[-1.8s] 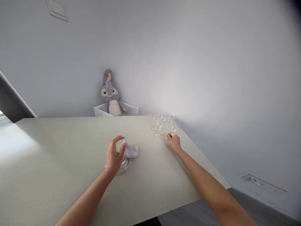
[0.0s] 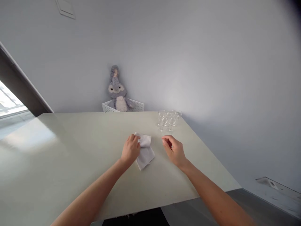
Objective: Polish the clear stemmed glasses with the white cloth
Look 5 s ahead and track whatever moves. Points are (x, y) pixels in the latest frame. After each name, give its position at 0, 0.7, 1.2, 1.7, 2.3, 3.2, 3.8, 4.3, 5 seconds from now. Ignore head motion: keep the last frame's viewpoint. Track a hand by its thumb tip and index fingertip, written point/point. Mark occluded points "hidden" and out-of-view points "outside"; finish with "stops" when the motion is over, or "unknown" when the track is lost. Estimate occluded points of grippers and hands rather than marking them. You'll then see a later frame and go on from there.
white cloth: (145, 151) (129, 127) (55, 140) (126, 147) (147, 174) stops
clear stemmed glass: (162, 124) (162, 124) (162, 124) (162, 124) (164, 125) (129, 127) (116, 129) (103, 131) (88, 132)
clear stemmed glass: hidden hidden (160, 117) (160, 117) (160, 117) (161, 119) (139, 118) (106, 121) (106, 121)
left hand: (139, 143)/(141, 139) (138, 130)/(136, 124) (76, 133)/(69, 134) (132, 158)/(135, 146) (155, 186)/(162, 170) (139, 148)/(140, 146) (120, 134)/(118, 131) (108, 136)/(108, 134) (121, 133)/(120, 130)
right hand: (165, 141)/(162, 140) (157, 147)/(155, 148) (157, 146)/(155, 148) (161, 140)/(160, 141) (164, 130)/(166, 125) (159, 126)/(163, 120) (135, 125)/(137, 120) (118, 131)/(119, 124) (175, 135)/(177, 131)

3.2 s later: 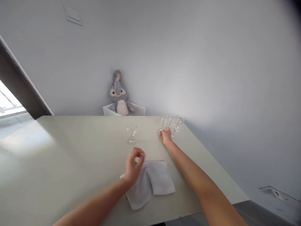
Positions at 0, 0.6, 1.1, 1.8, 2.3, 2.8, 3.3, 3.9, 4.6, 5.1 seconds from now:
clear stemmed glass: (175, 128) (175, 128) (175, 128) (175, 128) (170, 129) (141, 132) (106, 129) stops
clear stemmed glass: (132, 133) (117, 135) (105, 136) (89, 137) stops
clear stemmed glass: (164, 124) (141, 123) (108, 126) (108, 126) (97, 129) (92, 129) stops
clear stemmed glass: hidden hidden hidden hidden (172, 123) (172, 123) (171, 125) (129, 135) (104, 135) (104, 135)
left hand: (143, 155)/(143, 153) (122, 139)/(120, 136) (109, 141)/(109, 139) (123, 139)/(122, 135) (111, 130)/(102, 127) (113, 142)/(111, 140) (121, 144)/(121, 142) (136, 157)/(141, 157) (134, 158)/(138, 160) (126, 147)/(130, 146)
right hand: (162, 132)/(165, 125) (137, 130)/(139, 125) (120, 136)/(121, 129) (178, 141)/(180, 137) (166, 137)/(168, 132) (137, 138)/(138, 132) (168, 130)/(171, 127) (127, 140)/(127, 138) (103, 142)/(102, 139) (160, 130)/(161, 128)

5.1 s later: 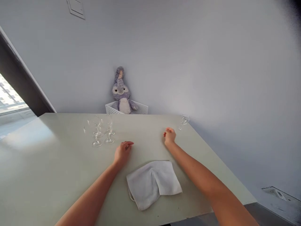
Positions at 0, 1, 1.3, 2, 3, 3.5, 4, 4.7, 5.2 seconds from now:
white cloth: (154, 183) (154, 183) (154, 183) (144, 171) (182, 131) (146, 149) (146, 154) (161, 146) (148, 156)
clear stemmed glass: (183, 122) (113, 145) (99, 142) (99, 144) (99, 144) (99, 144) (99, 144) (139, 135) (141, 141)
left hand: (130, 146)/(134, 145) (146, 163)/(148, 158) (143, 161)/(146, 154) (128, 143)/(129, 141) (127, 142)/(129, 140) (122, 144)/(120, 143) (83, 151)/(91, 149) (134, 133)/(136, 134) (143, 140)/(142, 137)
right hand: (164, 129)/(165, 127) (111, 153)/(110, 153) (103, 150)/(100, 148) (152, 175)/(142, 171) (188, 136)/(184, 135) (143, 160)/(140, 151) (147, 155)/(147, 158) (167, 137)/(163, 138) (151, 154)/(148, 147)

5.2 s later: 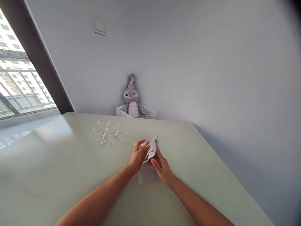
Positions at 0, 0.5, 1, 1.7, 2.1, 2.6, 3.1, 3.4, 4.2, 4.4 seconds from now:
white cloth: (150, 162) (155, 163) (157, 163) (158, 159) (160, 160) (165, 140) (157, 146) (153, 149) (156, 149) (144, 164)
clear stemmed glass: (143, 146) (149, 149) (150, 149) (150, 152) (150, 152) (144, 142) (155, 158) (153, 146) (142, 145) (139, 145)
left hand: (145, 145)/(145, 142) (152, 155)/(153, 144) (153, 154)/(153, 145) (150, 155)/(148, 153) (151, 156)/(147, 153) (143, 146)/(140, 154) (150, 160)/(151, 156) (147, 152)/(149, 146) (142, 143)/(139, 137) (142, 144)/(134, 135)
right hand: (152, 160)/(149, 153) (158, 152)/(152, 158) (159, 151)/(152, 155) (158, 160)/(156, 161) (159, 154)/(157, 158) (164, 150)/(160, 141) unknown

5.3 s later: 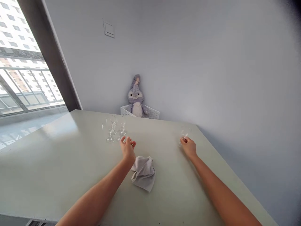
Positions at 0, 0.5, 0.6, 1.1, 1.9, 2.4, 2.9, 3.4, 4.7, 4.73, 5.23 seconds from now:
white cloth: (143, 173) (143, 173) (143, 173) (140, 171) (166, 148) (159, 159) (157, 161) (159, 159) (170, 142) (174, 141) (163, 151)
clear stemmed glass: (121, 132) (121, 132) (121, 132) (130, 133) (144, 140) (150, 142) (152, 144) (152, 145) (144, 138) (143, 137) (160, 155)
clear stemmed glass: (184, 136) (189, 133) stops
left hand: (129, 138)/(126, 137) (117, 134)/(119, 133) (116, 134)/(120, 133) (125, 132)/(128, 136) (146, 142)/(144, 139) (150, 146)/(147, 140) (152, 148)/(153, 139) (153, 148)/(154, 138) (143, 144)/(138, 149) (142, 143)/(138, 148) (156, 157)/(157, 154)
right hand: (180, 139)/(180, 139) (187, 139)/(188, 138) (185, 142)/(186, 140) (143, 162)/(154, 166) (170, 146)/(169, 139) (159, 151)/(157, 149) (160, 148)/(155, 150) (160, 149)/(154, 148) (172, 146)/(168, 145) (172, 145)/(169, 143) (166, 143)/(164, 150)

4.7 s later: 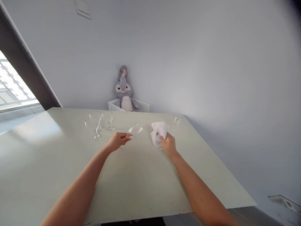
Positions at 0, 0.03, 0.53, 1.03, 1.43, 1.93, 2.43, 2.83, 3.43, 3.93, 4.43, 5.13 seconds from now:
white cloth: (159, 134) (162, 132) (152, 143) (147, 144) (148, 146) (147, 161) (144, 156) (132, 175) (132, 175) (132, 175) (132, 175) (145, 150)
clear stemmed glass: (110, 122) (110, 122) (110, 122) (110, 122) (110, 122) (110, 122) (110, 122) (110, 122) (110, 122) (110, 122) (110, 122) (122, 123)
clear stemmed glass: (132, 132) (131, 132) (149, 148) (144, 136) (144, 136) (140, 138) (135, 134) (123, 129) (162, 126) (170, 123) stops
left hand: (131, 139)/(127, 144) (131, 137)/(127, 143) (145, 150)/(146, 146) (142, 146)/(141, 133) (144, 143)/(142, 133) (139, 141)/(139, 130) (138, 137)/(134, 127) (131, 132)/(118, 122) (145, 144)/(139, 132) (140, 142)/(136, 135) (104, 127)/(107, 127) (118, 123)/(119, 123)
right hand: (160, 137)/(157, 137) (160, 137)/(157, 135) (154, 135)/(153, 142) (147, 143)/(142, 145) (146, 141)/(144, 144) (146, 150)/(144, 152) (146, 146)/(144, 149) (137, 159)/(134, 155) (159, 131)/(159, 132) (167, 127)/(167, 129) (162, 138)/(161, 139) (146, 142)/(147, 144)

